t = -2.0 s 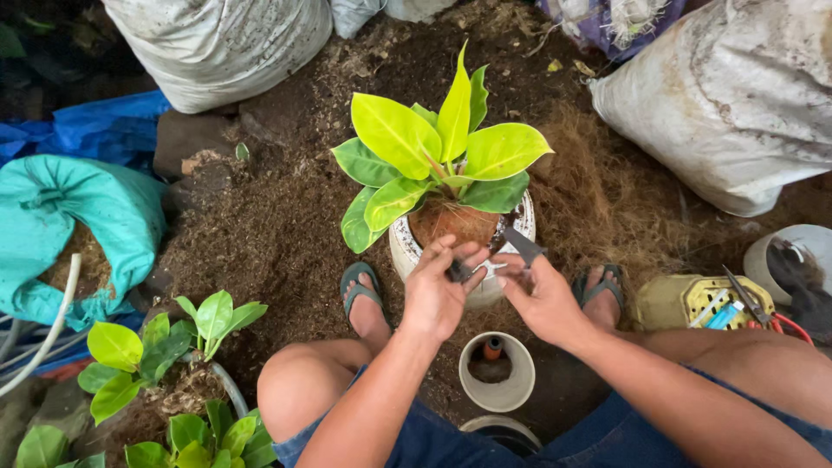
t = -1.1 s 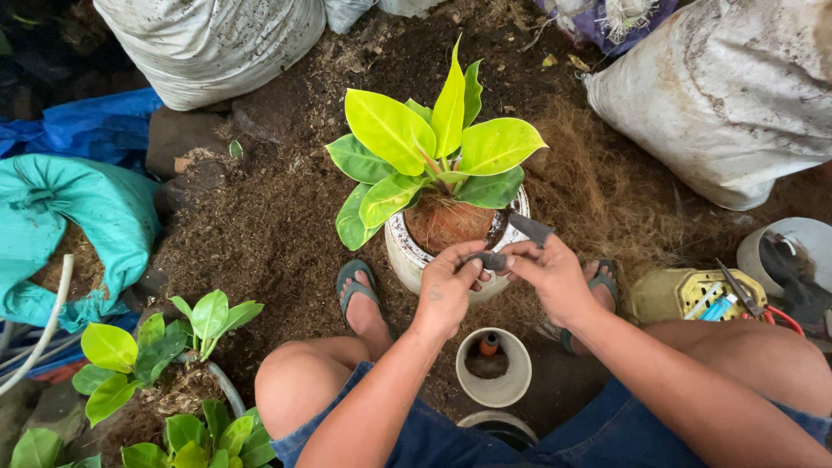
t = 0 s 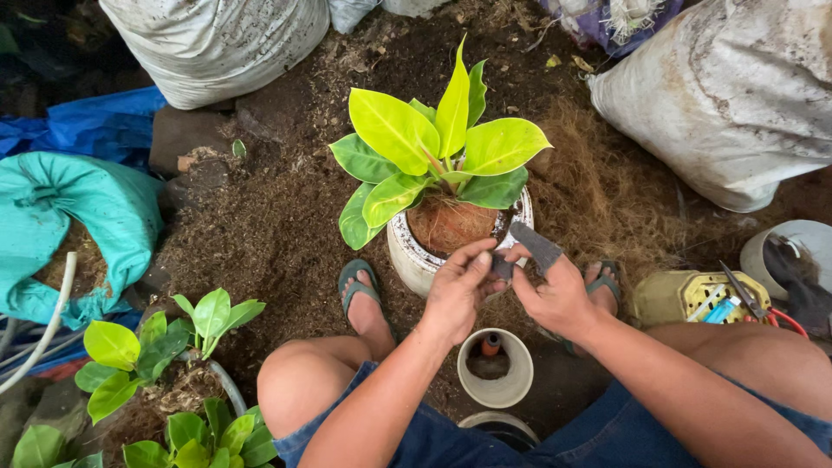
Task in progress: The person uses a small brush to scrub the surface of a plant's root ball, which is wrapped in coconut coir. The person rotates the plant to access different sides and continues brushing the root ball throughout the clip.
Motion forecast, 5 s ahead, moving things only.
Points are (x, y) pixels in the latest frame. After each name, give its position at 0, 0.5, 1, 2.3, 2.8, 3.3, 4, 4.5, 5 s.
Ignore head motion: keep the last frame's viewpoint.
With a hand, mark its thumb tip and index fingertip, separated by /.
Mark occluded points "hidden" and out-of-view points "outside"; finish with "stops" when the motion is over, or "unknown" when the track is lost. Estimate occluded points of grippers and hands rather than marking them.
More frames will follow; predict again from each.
leafy plant with coir-wrapped root ball: (447, 194) (447, 194) (447, 194) (447, 194) (449, 182) (396, 172) (238, 107) (202, 140) (321, 195)
small dark gray scrubbing pad: (502, 265) (505, 257) (515, 250) (526, 246) (539, 244) (548, 215) (447, 216) (524, 312) (615, 140)
left hand: (486, 256)/(494, 242) (504, 270)/(499, 237) (510, 270)/(496, 254) (508, 273)/(504, 270) (475, 200)/(435, 183) (389, 171)/(374, 157) (171, 70)/(263, 58) (143, 117)/(219, 98) (317, 185)/(312, 162)
right hand: (516, 272)/(515, 258) (515, 262)/(514, 229) (520, 264)/(514, 248) (524, 252)/(516, 245) (530, 246)/(521, 236) (540, 219)/(530, 212) (466, 225)/(433, 199) (532, 327)/(523, 320) (624, 155)/(638, 146)

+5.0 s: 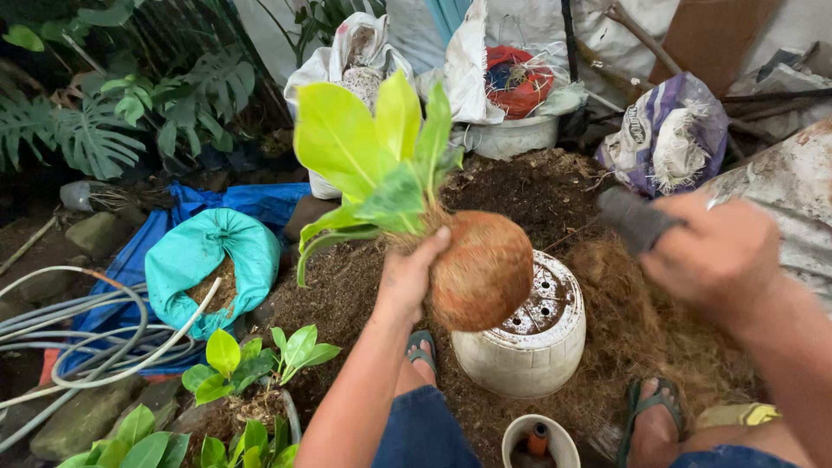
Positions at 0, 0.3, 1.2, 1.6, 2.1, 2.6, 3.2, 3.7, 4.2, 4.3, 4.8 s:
leafy plant with coir-wrapped root ball: (449, 237) (453, 255) (441, 216) (464, 246) (435, 225) (475, 260) (485, 274) (485, 286) (444, 245) (439, 245) (473, 278)
small dark gray scrubbing pad: (633, 218) (770, 219) (495, 350) (579, 242) (505, 353) (529, 280) (560, 185) (568, 214) (515, 346) (515, 377) (509, 247)
left hand: (445, 234)/(437, 228) (451, 253)/(453, 247) (417, 210)/(441, 199) (448, 243)/(450, 225) (412, 221)/(430, 210) (443, 255)/(469, 241) (468, 282)/(477, 250) (463, 273)/(488, 275) (426, 236)/(437, 226) (425, 227)/(439, 227) (470, 264)/(482, 258)
right hand: (639, 228)/(647, 222) (722, 260)/(708, 243) (492, 357)/(486, 345) (610, 252)/(595, 249) (502, 362)/(494, 353) (508, 257)/(499, 245) (552, 202)/(543, 189) (561, 219)/(556, 222) (510, 347)/(507, 342) (517, 392)/(506, 383) (506, 256)/(500, 248)

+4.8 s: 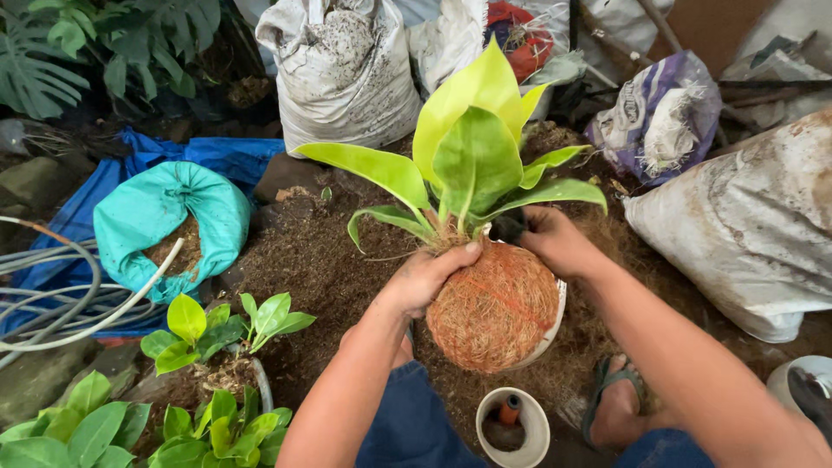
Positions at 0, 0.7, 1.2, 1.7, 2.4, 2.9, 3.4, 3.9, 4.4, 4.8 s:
leafy plant with coir-wrapped root ball: (478, 263) (482, 267) (456, 232) (488, 268) (496, 275) (476, 260) (485, 256) (485, 258) (496, 283) (484, 252)
small dark gray scrubbing pad: (510, 227) (526, 246) (488, 374) hidden hidden (507, 336) (510, 317) (514, 296) (536, 258) (491, 355)
left hand: (474, 247)/(484, 239) (485, 255)/(486, 244) (456, 220)/(452, 208) (486, 254)/(490, 242) (498, 263)/(492, 228) (487, 249)/(469, 231) (487, 244)/(483, 229) (493, 245)/(479, 235) (508, 275)/(499, 248) (484, 239)/(479, 226)
right hand: (506, 237)/(499, 228) (538, 262)/(522, 254) (500, 392)/(487, 371) (505, 290)/(497, 273) (510, 260)/(502, 246) (525, 360)/(516, 336) (490, 332)/(489, 325) (522, 314)/(512, 297) (533, 259)/(528, 248) (494, 361)/(490, 348)

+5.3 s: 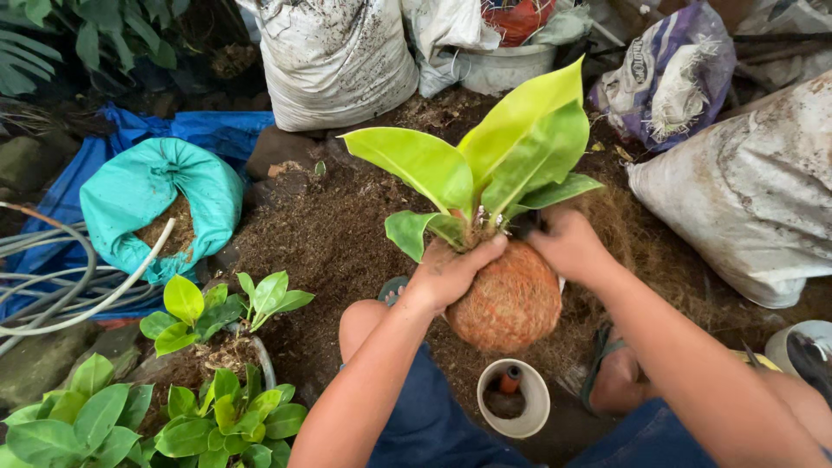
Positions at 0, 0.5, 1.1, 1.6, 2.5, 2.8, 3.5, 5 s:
leafy plant with coir-wrapped root ball: (493, 254) (477, 232) (493, 264) (454, 231) (452, 234) (478, 269) (489, 297) (462, 235)
small dark gray scrubbing pad: (524, 224) (489, 360) (523, 238) (505, 343) (502, 353) (537, 245) (547, 244) (508, 376)
left hand: (501, 243)/(490, 226) (483, 219)/(472, 199) (496, 249)/(490, 229) (450, 210)/(444, 195) (430, 214)/(441, 209) (464, 249)/(470, 235) (482, 294)/(488, 275) (454, 227)/(459, 222)
right hand: (526, 230)/(525, 214) (496, 382)/(486, 359) (529, 244)/(521, 228) (509, 360)/(504, 347) (505, 370)/(503, 356) (540, 266)/(530, 248) (537, 260)/(531, 249) (520, 390)/(502, 365)

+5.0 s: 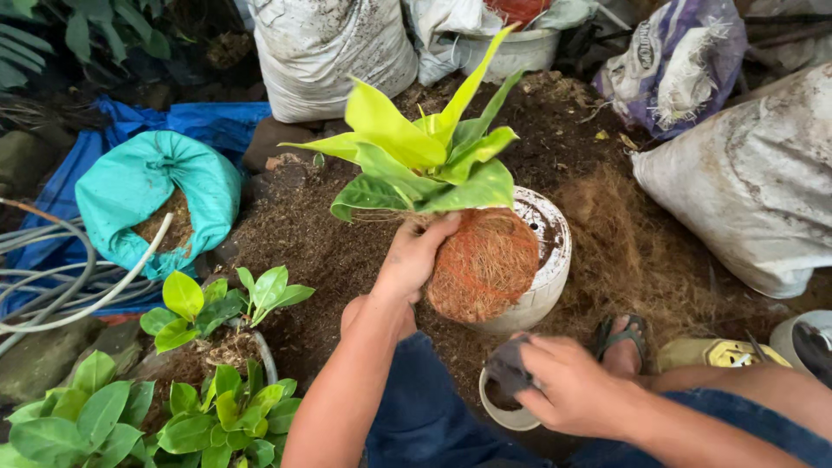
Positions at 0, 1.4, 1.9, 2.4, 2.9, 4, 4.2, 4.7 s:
leafy plant with coir-wrapped root ball: (462, 225) (463, 236) (486, 266) (475, 251) (514, 257) (575, 237) (544, 263) (505, 296)
small dark gray scrubbing pad: (508, 368) (504, 347) (515, 225) (527, 327) hidden hidden hidden (631, 252)
left hand: (453, 216)/(458, 212) (445, 229)/(452, 217) (467, 253)/(476, 240) (457, 243)/(466, 224) (502, 256)/(504, 233) (546, 325)/(523, 312) (526, 290)/(512, 257) (498, 292)/(505, 271)
right hand: (521, 382)/(502, 357) (503, 357)/(498, 350) (515, 248)/(508, 240) (539, 349)/(521, 324) (538, 283)/(516, 268) (611, 260)/(583, 242) (595, 278)/(565, 262) (614, 256)/(609, 250)

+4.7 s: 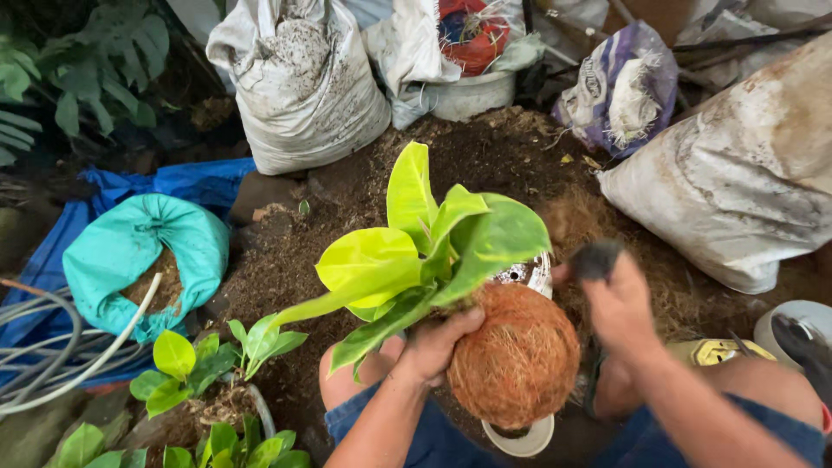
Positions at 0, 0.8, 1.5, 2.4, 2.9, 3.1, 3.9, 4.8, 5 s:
leafy plant with coir-wrapped root ball: (485, 316) (419, 248) (414, 252) (433, 269) (430, 262) (434, 272) (423, 261) (442, 282) (462, 297)
small dark gray scrubbing pad: (594, 261) (512, 388) (495, 364) (530, 342) (485, 376) (507, 319) (506, 379) (509, 308) hidden
left hand: (477, 313)/(483, 293) (430, 240)/(418, 227) (406, 230)/(420, 233) (433, 249)/(444, 257) (420, 246)/(436, 248) (437, 256)/(441, 264) (432, 251)/(429, 240) (456, 268)/(442, 252) (471, 284)/(464, 261)
right hand: (580, 267)/(574, 261) (519, 401)/(502, 388) (499, 384)/(493, 372) (546, 354)/(520, 346) (489, 394)/(483, 384) (516, 332)/(493, 316) (519, 396)/(503, 382) (526, 324)/(503, 310) (492, 252)/(487, 244)

